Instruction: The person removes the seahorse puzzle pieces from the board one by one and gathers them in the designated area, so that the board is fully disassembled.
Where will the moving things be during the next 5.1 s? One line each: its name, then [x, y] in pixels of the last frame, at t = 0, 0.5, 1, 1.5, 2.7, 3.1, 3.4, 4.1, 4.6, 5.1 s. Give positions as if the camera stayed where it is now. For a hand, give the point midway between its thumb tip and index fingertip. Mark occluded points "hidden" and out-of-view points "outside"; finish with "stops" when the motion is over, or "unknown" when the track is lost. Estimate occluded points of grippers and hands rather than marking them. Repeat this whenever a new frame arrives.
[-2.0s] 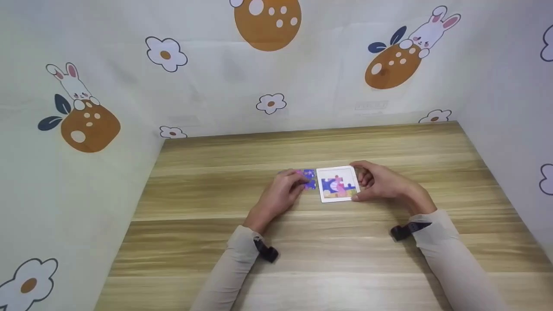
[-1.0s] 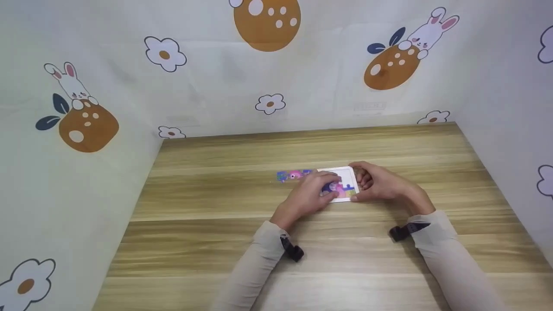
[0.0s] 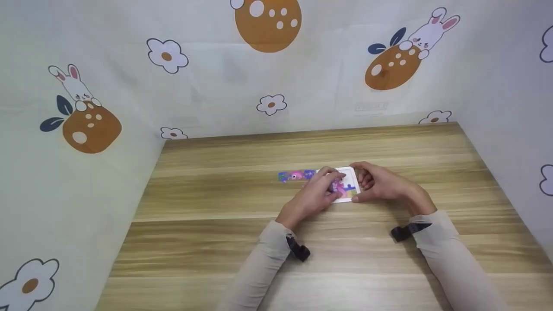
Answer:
pink seahorse torso puzzle piece: [340, 185] [339, 185] [338, 186] [338, 186] [325, 183] [308, 181] [300, 184] [300, 187] [300, 188] hidden
left hand: [339, 187] [340, 187] [339, 187] [339, 188] [322, 184] [308, 182] [299, 186] [295, 190] [299, 192] [315, 191]

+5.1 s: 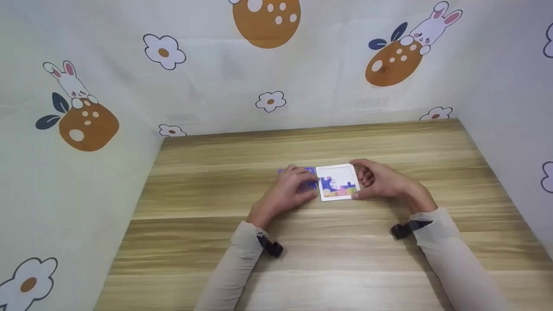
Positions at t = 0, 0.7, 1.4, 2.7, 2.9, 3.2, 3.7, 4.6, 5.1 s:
blue puzzle piece with pale fin: [327, 183] [327, 183] [327, 184] [320, 181] [318, 183] [316, 182] [310, 178] [285, 184] [285, 186]
left hand: [314, 189] [327, 188] [327, 187] [318, 184] [317, 184] [314, 184] [306, 180] [281, 187] [280, 188]

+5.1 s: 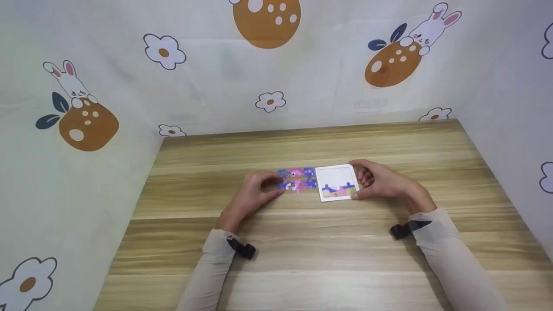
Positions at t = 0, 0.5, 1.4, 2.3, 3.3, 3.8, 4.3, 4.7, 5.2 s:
left hand: [280, 188] [279, 188] [316, 190] [344, 194] stops

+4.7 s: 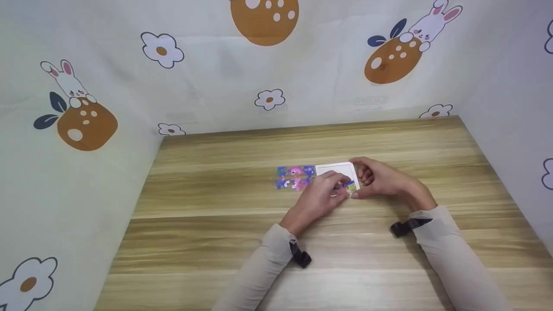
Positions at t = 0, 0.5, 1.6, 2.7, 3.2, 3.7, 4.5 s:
green and blue corner puzzle piece: [350, 187] [350, 187] [348, 182] [312, 187] [313, 194] [313, 195] hidden
left hand: [345, 190] [345, 188] [340, 179] [306, 186] [306, 193] [311, 197] [318, 194]

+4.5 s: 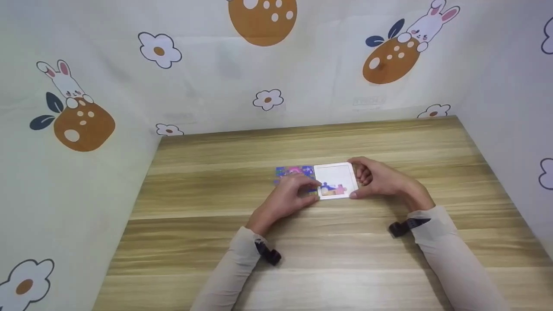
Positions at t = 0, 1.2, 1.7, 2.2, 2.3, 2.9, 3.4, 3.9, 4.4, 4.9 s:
pink seahorse tail puzzle piece: [339, 190] [339, 190] [339, 189] [339, 189] [339, 188] [339, 188] [339, 188] [329, 181] [310, 180] [299, 193]
left hand: [316, 194] [334, 190] [334, 190] [334, 189] [334, 189] [334, 188] [335, 190] [325, 183] [304, 182] [296, 195]

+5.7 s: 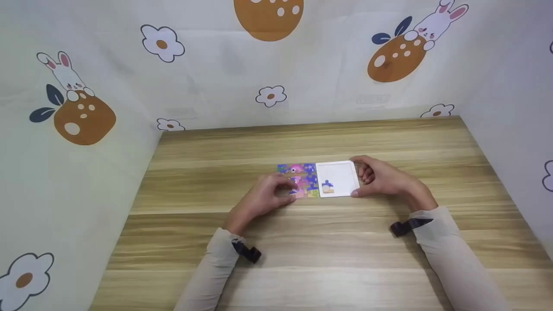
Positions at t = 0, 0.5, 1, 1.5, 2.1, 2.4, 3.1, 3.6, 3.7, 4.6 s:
tan and blue corner puzzle piece: [327, 188] [327, 188] [327, 188] [327, 187] [328, 186] [328, 186] [314, 182] [294, 184] [291, 185] [284, 194]
left hand: [293, 196] [314, 192] [329, 189] [328, 189] [330, 189] [330, 188] [312, 184] [293, 187] [289, 187] [281, 197]

